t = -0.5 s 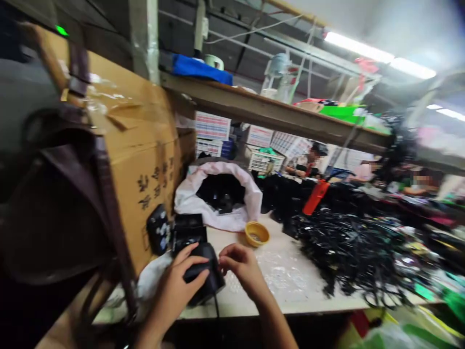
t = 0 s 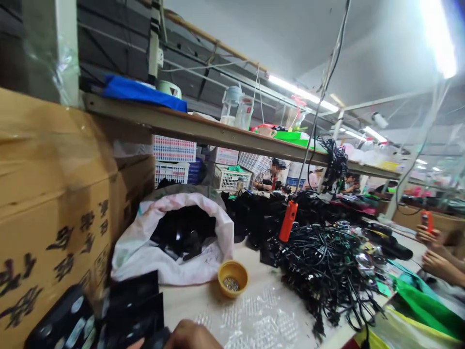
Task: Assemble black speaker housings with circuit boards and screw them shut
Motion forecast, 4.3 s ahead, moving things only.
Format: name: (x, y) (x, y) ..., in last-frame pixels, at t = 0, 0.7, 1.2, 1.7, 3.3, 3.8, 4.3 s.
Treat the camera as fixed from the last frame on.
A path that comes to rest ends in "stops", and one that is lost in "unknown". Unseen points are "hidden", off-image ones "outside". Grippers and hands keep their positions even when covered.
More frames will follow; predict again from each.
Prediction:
black speaker housing with cable: (155, 342) outside outside outside outside outside outside

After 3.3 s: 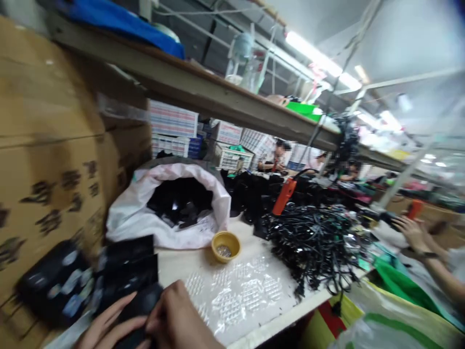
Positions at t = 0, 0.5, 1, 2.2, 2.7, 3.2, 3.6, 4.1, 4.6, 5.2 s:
black speaker housing with cable: (137, 318) (139, 330) (143, 343) hidden (144, 335) (148, 345) (147, 346) (148, 345) (150, 345) (144, 346)
red electric screwdriver: (284, 197) (284, 197) (284, 197) (284, 197) (276, 212) (219, 242) (212, 245) (211, 249) (215, 251) (219, 256)

